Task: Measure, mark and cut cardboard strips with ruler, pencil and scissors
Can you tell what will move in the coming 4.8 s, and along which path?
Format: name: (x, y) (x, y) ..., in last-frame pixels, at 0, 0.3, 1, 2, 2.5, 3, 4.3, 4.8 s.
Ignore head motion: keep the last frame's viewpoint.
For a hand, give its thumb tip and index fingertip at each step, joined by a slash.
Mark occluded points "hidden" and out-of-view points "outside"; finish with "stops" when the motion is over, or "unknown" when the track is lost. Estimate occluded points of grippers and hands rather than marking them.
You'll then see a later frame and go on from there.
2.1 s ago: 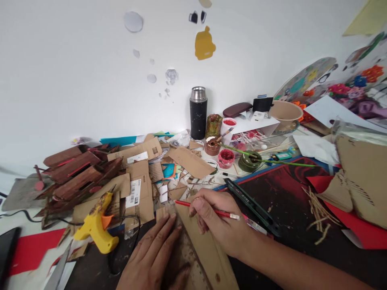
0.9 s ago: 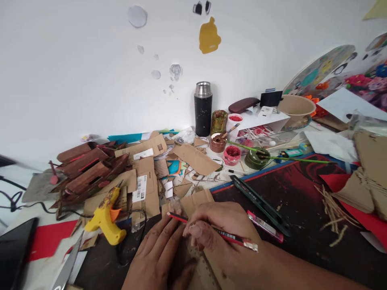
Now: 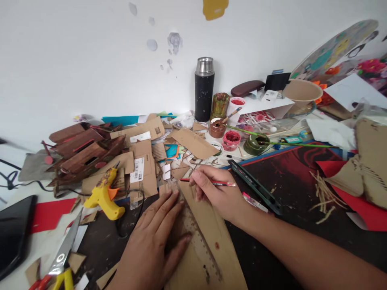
red pencil: (209, 182) (208, 181) (205, 184) (203, 188) (204, 193) (210, 199) (214, 187) (213, 180)
clear plastic ruler: (195, 238) (196, 236) (196, 236) (195, 238) (194, 235) (194, 235) (194, 235) (195, 270)
left hand: (184, 229)/(184, 202) (183, 230)/(184, 202) (183, 229)/(185, 201) (184, 229)/(185, 202) (185, 230)/(184, 203) (185, 230)/(184, 203) (185, 230)/(184, 205) (184, 237)/(190, 232)
right hand: (191, 169)/(192, 187) (192, 167)/(192, 185) (188, 173)/(193, 191) (186, 180)/(194, 197) (185, 184)/(190, 199) (188, 184)/(203, 206) (195, 169)/(199, 194) (197, 160)/(199, 184)

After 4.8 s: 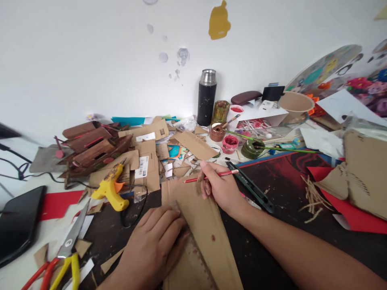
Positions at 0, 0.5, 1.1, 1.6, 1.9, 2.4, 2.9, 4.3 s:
clear plastic ruler: (192, 256) (194, 263) (194, 265) (195, 265) (194, 262) (190, 256) (190, 256) (188, 251)
left hand: (184, 227)/(189, 224) (189, 237)/(195, 232) (190, 238)/(195, 231) (188, 240)/(195, 233) (190, 238)/(195, 227) (188, 233)/(193, 223) (187, 231)/(193, 223) (185, 229)/(193, 222)
right hand: (199, 158)/(199, 180) (201, 157)/(199, 177) (206, 153)/(204, 173) (204, 155)/(202, 175) (204, 155)/(202, 175) (204, 154)/(202, 176) (204, 154)/(201, 176) (201, 154)/(198, 171)

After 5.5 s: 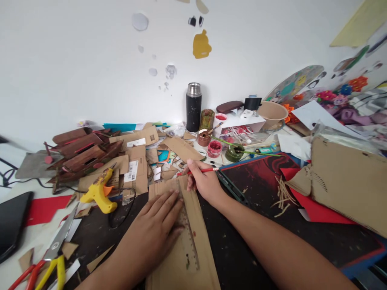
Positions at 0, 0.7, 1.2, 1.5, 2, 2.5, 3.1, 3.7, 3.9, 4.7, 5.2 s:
clear plastic ruler: (185, 224) (183, 219) (183, 219) (183, 219) (183, 219) (183, 219) (183, 219) (183, 220) (183, 220) (183, 223) (180, 232)
left hand: (181, 223)/(183, 201) (177, 217)/(181, 198) stops
right hand: (186, 157)/(184, 174) (185, 157)/(183, 174) (187, 155)/(185, 173) (188, 155)/(184, 173) (187, 156)/(185, 174) (188, 155)/(186, 174) (188, 156)/(187, 175) (187, 159)/(186, 176) (188, 159)/(186, 176) (189, 156)/(187, 174) (192, 151)/(191, 169)

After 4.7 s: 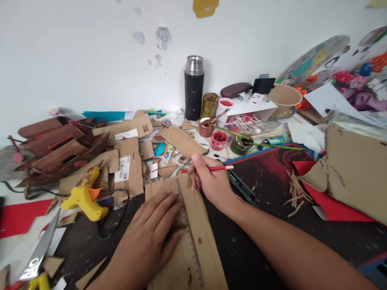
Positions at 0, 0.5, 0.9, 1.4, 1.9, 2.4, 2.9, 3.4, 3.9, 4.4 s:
red pencil: (207, 169) (209, 166) (206, 169) (206, 171) (207, 170) (206, 169) (205, 169) (209, 168) (219, 158) (213, 161)
clear plastic ruler: (186, 230) (183, 240) (181, 246) (179, 257) (179, 257) (179, 258) (179, 258) (187, 254) (208, 206) (191, 190)
left hand: (178, 223)/(183, 206) (178, 223)/(186, 209) (181, 226)/(184, 211) (181, 226)/(184, 213) (181, 225)/(183, 213) (181, 225)/(183, 213) (179, 227)/(182, 214) (162, 234)/(188, 216) (178, 207)/(189, 196) (178, 209)/(180, 193)
right hand: (192, 153)/(189, 173) (196, 148)/(193, 168) (193, 151)/(190, 170) (189, 155)/(188, 172) (189, 153)/(190, 172) (189, 153)/(190, 172) (188, 154)/(189, 172) (192, 151)/(191, 170) (207, 138)/(203, 159) (199, 144)/(196, 163)

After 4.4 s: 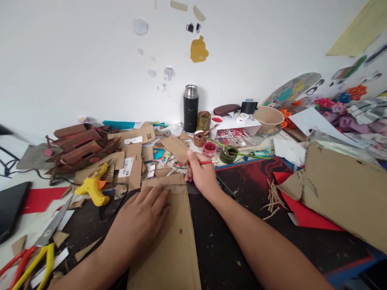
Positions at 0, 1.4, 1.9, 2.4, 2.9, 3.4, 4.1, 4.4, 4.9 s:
red pencil: (198, 164) (197, 164) (197, 164) (195, 166) (192, 168) (190, 170) (190, 170) (190, 171) (198, 162)
clear plastic ruler: (180, 189) (198, 177) (198, 177) (199, 177) (193, 180) stops
left hand: (167, 203)/(171, 191) (180, 208)/(184, 189) (184, 213)/(186, 188) (190, 218)/(191, 197) (185, 214)/(184, 191) (185, 215)/(181, 188) stops
right hand: (187, 148)/(185, 165) (186, 149)/(184, 166) (186, 149)/(185, 166) (181, 152)/(181, 169) (177, 156)/(178, 172) (176, 158)/(176, 174) (176, 158)/(178, 174) (176, 159)/(176, 174) (183, 149)/(184, 165)

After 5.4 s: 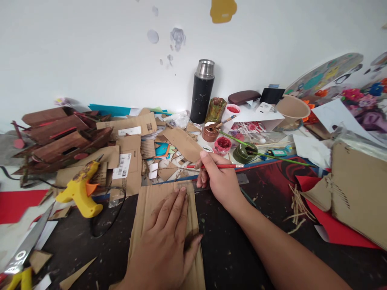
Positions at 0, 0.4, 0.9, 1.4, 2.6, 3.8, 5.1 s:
red pencil: (215, 167) (214, 167) (214, 168) (214, 169) (213, 170) (204, 174) (206, 175)
clear plastic ruler: (203, 184) (204, 183) (203, 184) (203, 183) (203, 184) (203, 185) (191, 193)
long brown cardboard sheet: (167, 236) (167, 236) (167, 236) (167, 236) (167, 236) (168, 251) (169, 246)
left hand: (197, 229)/(190, 197) (196, 229)/(190, 197) (196, 229)/(191, 197) (197, 229)/(190, 197) (198, 229)/(190, 197) (196, 224)/(191, 195) (197, 225)/(195, 202)
right hand: (199, 148)/(197, 168) (198, 149)/(197, 169) (197, 150)/(195, 169) (195, 153)/(194, 171) (196, 152)/(194, 171) (188, 160)/(186, 177) (189, 160)/(189, 176)

